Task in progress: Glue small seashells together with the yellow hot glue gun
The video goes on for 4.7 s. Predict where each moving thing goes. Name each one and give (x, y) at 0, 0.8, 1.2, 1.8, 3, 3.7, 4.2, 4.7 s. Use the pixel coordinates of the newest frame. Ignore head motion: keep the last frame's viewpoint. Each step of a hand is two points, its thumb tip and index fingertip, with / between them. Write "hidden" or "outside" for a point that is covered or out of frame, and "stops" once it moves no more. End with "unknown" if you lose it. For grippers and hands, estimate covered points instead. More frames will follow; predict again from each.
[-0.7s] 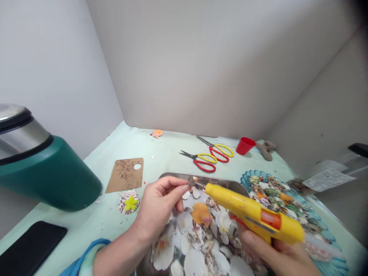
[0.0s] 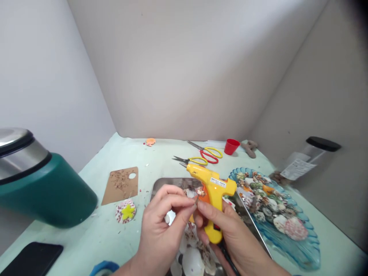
yellow hot glue gun: (214, 189) (219, 185) (220, 182) (212, 187) (228, 179) (231, 179) (234, 180) (234, 180)
small brown speckled seashell on a metal clip: (200, 192) (203, 199) (206, 202) (206, 213) (199, 203) (200, 204) (199, 201) (199, 201)
left hand: (191, 205)/(195, 206) (200, 213)/(197, 211) (207, 223)/(201, 214) (202, 211)/(204, 212) (191, 210)/(197, 215) (195, 210)/(197, 215) (195, 199)/(195, 199) (196, 201)/(200, 203)
right hand: (199, 198)/(197, 201) (201, 203)/(199, 200) (207, 206)/(201, 198) (212, 219)/(202, 208) (205, 200)/(205, 190) (209, 196)/(208, 190) (209, 195)/(209, 192) (207, 195)/(208, 193)

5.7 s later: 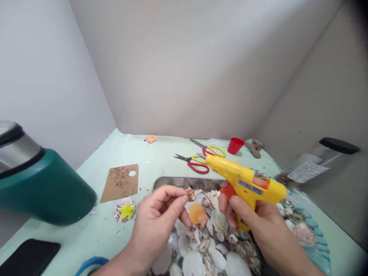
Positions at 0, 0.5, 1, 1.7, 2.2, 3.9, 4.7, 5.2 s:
yellow hot glue gun: (246, 183) (243, 202) (240, 218) (235, 226) (231, 225) hidden (245, 217) (233, 215)
small brown speckled seashell on a metal clip: (191, 194) (185, 186) stops
left hand: (187, 195)/(188, 198) (179, 190)/(181, 190) (179, 189)/(181, 189) (181, 186)/(181, 191) (180, 187)/(180, 190) (179, 192)/(181, 192) (179, 191)/(181, 191) (182, 189)/(181, 192)

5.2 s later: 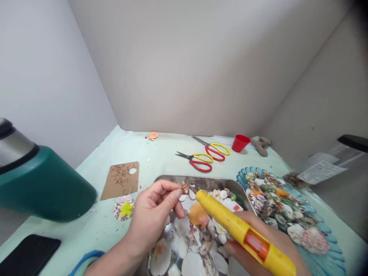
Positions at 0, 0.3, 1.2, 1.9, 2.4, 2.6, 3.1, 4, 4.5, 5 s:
yellow hot glue gun: (237, 219) (229, 217) (189, 259) stops
small brown speckled seashell on a metal clip: (185, 188) (180, 182) (177, 181) (176, 181) (177, 182) (180, 183) (186, 189) (188, 192) stops
left hand: (181, 189)/(181, 192) (177, 184)/(177, 188) (175, 183)/(176, 186) (174, 184)/(175, 186) (175, 183)/(176, 186) (177, 184)/(178, 188) (183, 188)/(183, 193) (186, 191)/(185, 195) stops

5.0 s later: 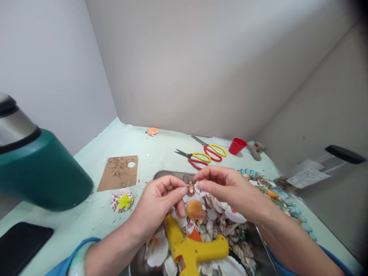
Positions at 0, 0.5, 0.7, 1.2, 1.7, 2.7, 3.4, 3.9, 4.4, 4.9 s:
left hand: (188, 187)/(187, 191) (190, 188)/(188, 193) (190, 189)/(189, 193) (186, 181)/(185, 186) (189, 185)/(187, 183) (195, 196)/(201, 188) (195, 196)/(200, 188) (192, 195)/(198, 185) (194, 196)/(200, 188) (197, 191)/(197, 184)
right hand: (197, 184)/(196, 185) (197, 185)/(200, 190) (197, 187)/(200, 192) (201, 188)/(201, 189) (202, 186)/(203, 194) (199, 192)/(199, 197) (201, 193)/(201, 198) (202, 191)/(200, 196) (203, 194)/(203, 200) (212, 194)/(207, 194)

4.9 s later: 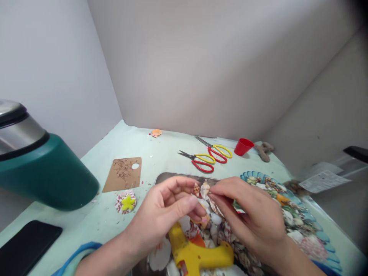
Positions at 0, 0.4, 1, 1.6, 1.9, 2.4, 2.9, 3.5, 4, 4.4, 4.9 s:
small brown speckled seashell on a metal clip: (197, 189) (191, 190) (197, 199) (192, 186) (195, 190) (195, 194) (202, 197) (199, 199) (200, 196) (201, 195) (206, 189)
small cream spiral seashell: (205, 189) (199, 189) (207, 199) (199, 186) (202, 189) (201, 192) (197, 193) (193, 194) (194, 192) (195, 190) (198, 190)
left hand: (199, 196)/(199, 188) (195, 193)/(196, 189) (191, 201)/(201, 194) (194, 190)/(196, 192) (196, 190)/(200, 197) (198, 195)/(196, 192) (197, 205)/(203, 194) (201, 200)/(194, 195) (200, 194)/(199, 197) (196, 190)/(200, 198) (194, 189)/(195, 189)
right hand: (215, 199)/(210, 199) (208, 198)/(205, 189) (212, 205)/(205, 194) (217, 192)/(209, 188) (213, 195)/(208, 195) (212, 194)/(206, 195) (213, 194)/(205, 193) (206, 202)/(204, 198) (209, 198)/(204, 197) (210, 196)/(205, 198) (213, 190)/(211, 196)

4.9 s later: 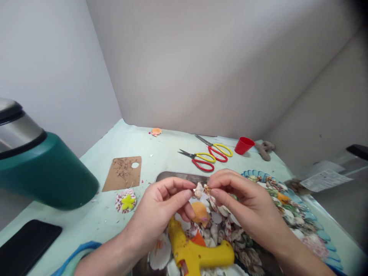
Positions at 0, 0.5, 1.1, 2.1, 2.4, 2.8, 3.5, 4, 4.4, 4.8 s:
small brown speckled seashell on a metal clip: (206, 189) (202, 187) (206, 193) (206, 192) (208, 189) (204, 197) (204, 194) (203, 186) (200, 189) (198, 189)
small cream spiral seashell: (199, 189) (194, 187) (202, 200) (203, 199) (204, 196) (200, 202) (200, 201) (201, 193) (199, 195) (204, 195)
left hand: (195, 189)/(196, 188) (194, 188)/(195, 196) (205, 204)/(198, 205) (205, 203)/(199, 205) (196, 192)/(196, 198) (196, 191)/(197, 195) (197, 191)/(198, 194) (196, 200)/(205, 188) (198, 196)/(197, 193) (197, 191)/(197, 194)
right hand: (214, 189)/(212, 195) (204, 195)/(203, 198) (203, 193)/(202, 199) (205, 196)/(205, 200) (205, 191)/(205, 198) (205, 197)/(201, 199) (202, 199)/(206, 206) (204, 190)/(206, 198) (203, 192)/(209, 206) (209, 194)/(204, 193)

